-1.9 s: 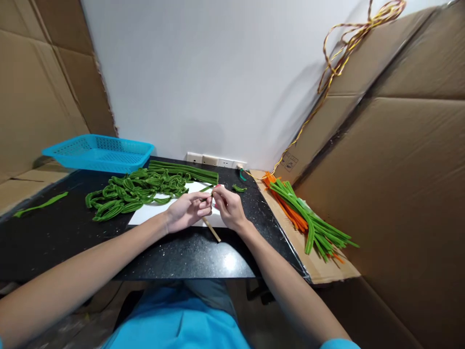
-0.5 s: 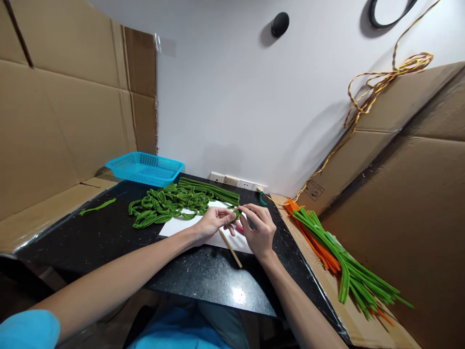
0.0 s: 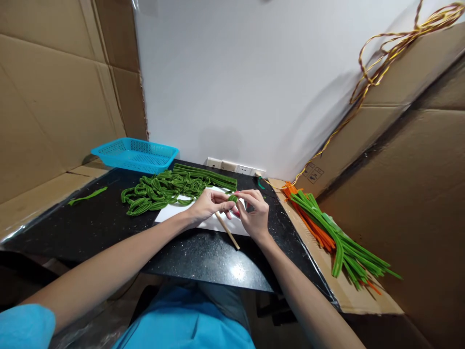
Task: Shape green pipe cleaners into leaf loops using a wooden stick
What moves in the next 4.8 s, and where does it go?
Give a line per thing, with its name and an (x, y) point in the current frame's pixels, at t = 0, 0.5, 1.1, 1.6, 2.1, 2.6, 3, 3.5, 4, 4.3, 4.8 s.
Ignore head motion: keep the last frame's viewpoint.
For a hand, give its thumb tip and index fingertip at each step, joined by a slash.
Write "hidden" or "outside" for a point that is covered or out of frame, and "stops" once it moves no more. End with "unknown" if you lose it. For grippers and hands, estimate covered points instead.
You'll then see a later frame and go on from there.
left hand: (238, 205)/(236, 209) (240, 210)/(237, 211) (239, 210)/(229, 210) (238, 209)/(234, 212) (230, 205)/(230, 207) (232, 201)/(231, 203) (234, 207)/(229, 207) (238, 206)/(230, 204) (235, 201)/(230, 201) (235, 200)/(231, 195) (238, 207)/(230, 194)

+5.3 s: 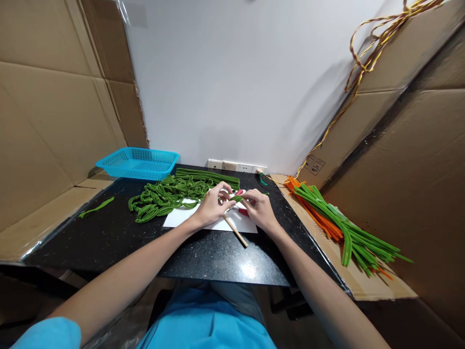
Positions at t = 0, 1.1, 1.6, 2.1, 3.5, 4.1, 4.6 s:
green pipe cleaner leaf: (237, 199) (234, 196) (217, 195) (200, 195) stops
green pipe cleaner strip: hidden hidden hidden (223, 204) (223, 204) (244, 214) (238, 225)
left hand: (236, 202)/(232, 195) (235, 200)/(230, 202) (224, 189)/(220, 193) (205, 186)/(208, 189) (221, 195)/(218, 199) (231, 204)/(235, 207) (232, 206)/(233, 212)
right hand: (240, 199)/(236, 199) (243, 194)/(244, 201) (245, 192)/(246, 199) (259, 194)/(256, 192) (239, 215)/(235, 194) (248, 199)/(243, 186) (245, 201)/(239, 198)

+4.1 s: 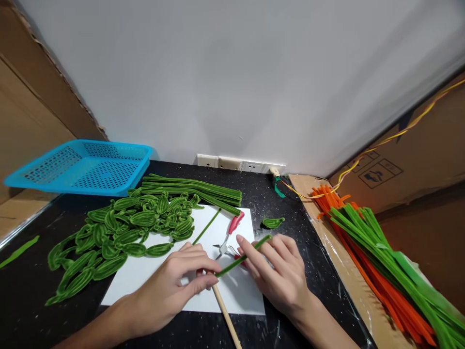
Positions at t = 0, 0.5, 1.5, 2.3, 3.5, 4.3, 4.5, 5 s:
green pipe cleaner strip: (242, 258) (231, 285) (224, 294) (225, 297) (223, 295) (225, 269) (222, 259) (228, 270)
left hand: (215, 272)/(222, 278) (215, 284)/(216, 293) (228, 297)/(219, 301) (232, 304)/(226, 308) (228, 312)/(221, 285) (220, 295)/(205, 274) (217, 283)/(205, 269) (211, 287)/(207, 286)
right hand: (249, 253)/(238, 237) (241, 276)/(227, 273) (227, 271)/(231, 299) (229, 271)/(232, 292) (226, 273)/(231, 292) (231, 266)/(229, 261) (230, 266)/(223, 250) (220, 276)/(218, 266)

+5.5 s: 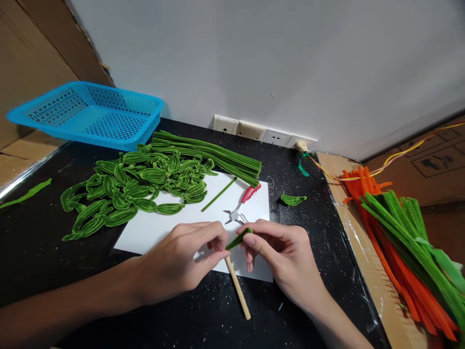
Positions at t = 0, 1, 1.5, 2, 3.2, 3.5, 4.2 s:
green pipe cleaner strip: (238, 239) (237, 248) (232, 238) (227, 231) (210, 232) (217, 224) (227, 235)
red-handled cutting pliers: (241, 209) (241, 209) (241, 209) (248, 216) (270, 231) (253, 236) (243, 253)
left hand: (222, 251)/(220, 254) (226, 258)/(220, 257) (236, 245)/(235, 241) (232, 224)/(234, 230) (224, 210)/(228, 222) (226, 219)/(227, 215) (230, 231)/(222, 239)
right hand: (241, 235)/(234, 238) (243, 242)/(241, 246) (243, 244)/(241, 214) (239, 230)/(236, 199) (255, 227)/(260, 236) (250, 237)/(246, 244) (244, 254)/(230, 269)

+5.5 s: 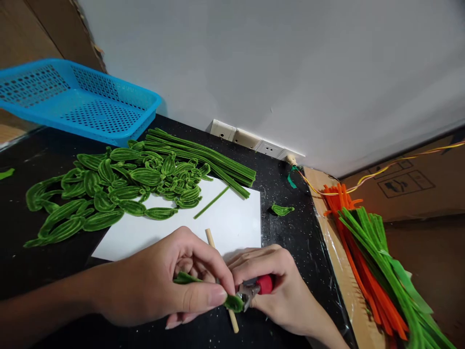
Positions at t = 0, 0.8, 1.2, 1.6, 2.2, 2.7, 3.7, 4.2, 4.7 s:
green pipe cleaner strip: (211, 290) (215, 304) (215, 298) (213, 277) (213, 274) (213, 272) (210, 290) (213, 281) (209, 265)
red-handled cutting pliers: (256, 288) (256, 301) (259, 298) (257, 288) (258, 286) (256, 282) (256, 298) (258, 296) (255, 281)
left hand: (234, 296)/(234, 305) (240, 307)/(241, 320) (242, 304)/(239, 310) (237, 282)/(234, 294) (233, 277)/(234, 289) (232, 272)/(235, 283) (229, 292)/(235, 303) (235, 290)/(227, 301) (236, 271)/(225, 281)
right hand: (230, 316)/(230, 305) (224, 342)/(238, 322) outside/(243, 331) (234, 321)/(247, 321) (225, 320)/(261, 313) (225, 309)/(252, 312) (240, 303)/(258, 317) (235, 296)/(245, 313) (238, 270)/(237, 280)

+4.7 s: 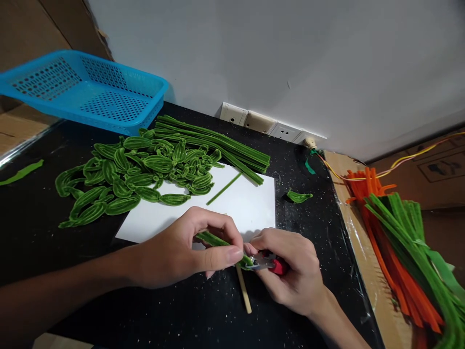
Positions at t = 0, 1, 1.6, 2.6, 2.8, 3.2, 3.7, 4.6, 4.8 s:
green pipe cleaner strip: (222, 247) (229, 239) (237, 244) (243, 231) (244, 231) (246, 232) (225, 233) (201, 243) (203, 240)
red-handled cutting pliers: (269, 264) (272, 244) (274, 241) (283, 233) (283, 233) (289, 236) (293, 222) (277, 226) (272, 223)
left hand: (250, 253)/(238, 262) (244, 228)/(239, 237) (244, 233)/(242, 238) (237, 230)/(249, 230) (238, 229)/(248, 232) (244, 233)/(254, 233) (240, 224)/(246, 222) (222, 197)/(230, 214) (217, 224)/(228, 211)
right hand: (251, 253)/(250, 262) (265, 234)/(259, 236) (243, 240)/(247, 251) (254, 233)/(255, 242) (253, 233)/(257, 243) (263, 227)/(259, 232) (273, 216)/(269, 211) (268, 225)/(267, 229) (264, 221)/(261, 216)

